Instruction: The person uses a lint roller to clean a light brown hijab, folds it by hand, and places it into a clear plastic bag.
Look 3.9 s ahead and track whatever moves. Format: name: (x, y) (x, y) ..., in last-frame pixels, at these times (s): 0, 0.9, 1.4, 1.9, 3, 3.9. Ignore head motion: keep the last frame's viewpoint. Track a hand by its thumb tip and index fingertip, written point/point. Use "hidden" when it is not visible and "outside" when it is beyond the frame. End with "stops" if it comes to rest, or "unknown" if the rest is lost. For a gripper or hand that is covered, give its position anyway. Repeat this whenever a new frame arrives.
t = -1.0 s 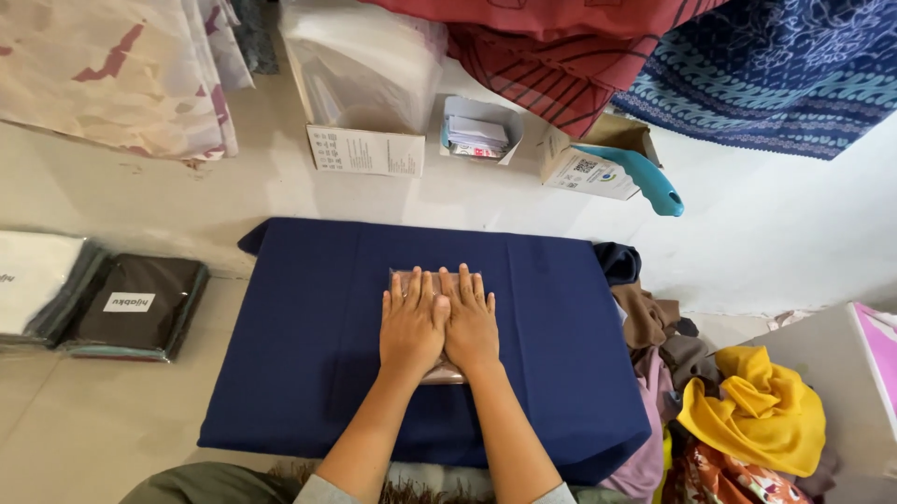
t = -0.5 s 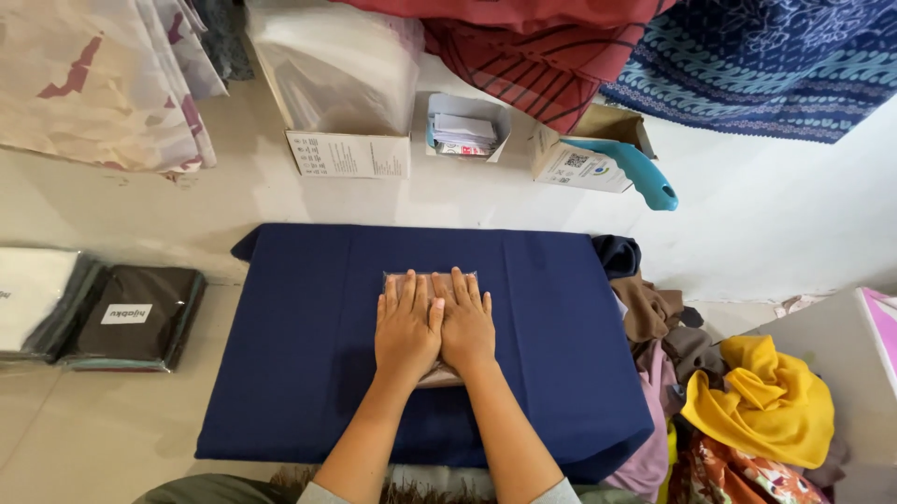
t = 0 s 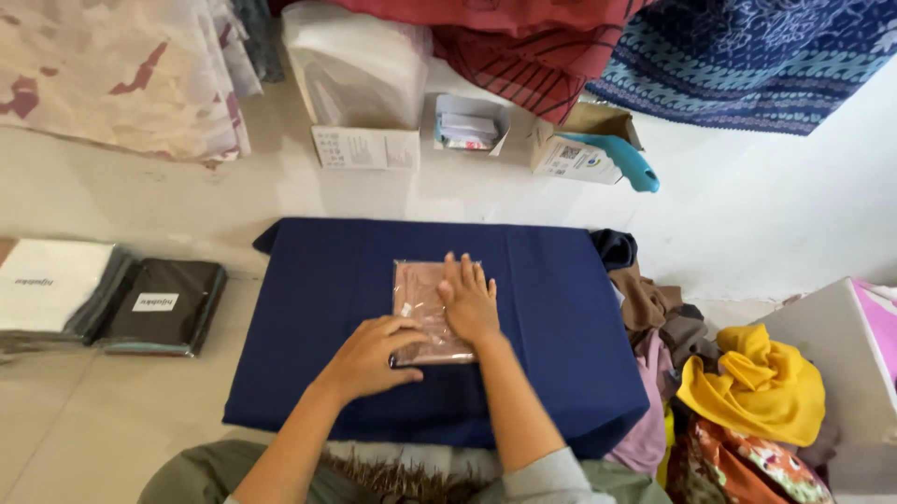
light brown hijab in clear plastic bag: (436, 312) (441, 307) (448, 355) (434, 345) (434, 347) (297, 282)
left hand: (425, 384)/(426, 344) (401, 345)/(409, 321) (418, 314)/(385, 269) (439, 330)/(431, 295) (434, 325)/(427, 303) (243, 283)/(247, 266)
right hand: (447, 282)/(451, 256) (483, 347)/(481, 333) (489, 315)/(497, 309) (432, 329)/(450, 295) (439, 328)/(449, 298) (513, 307)/(506, 293)

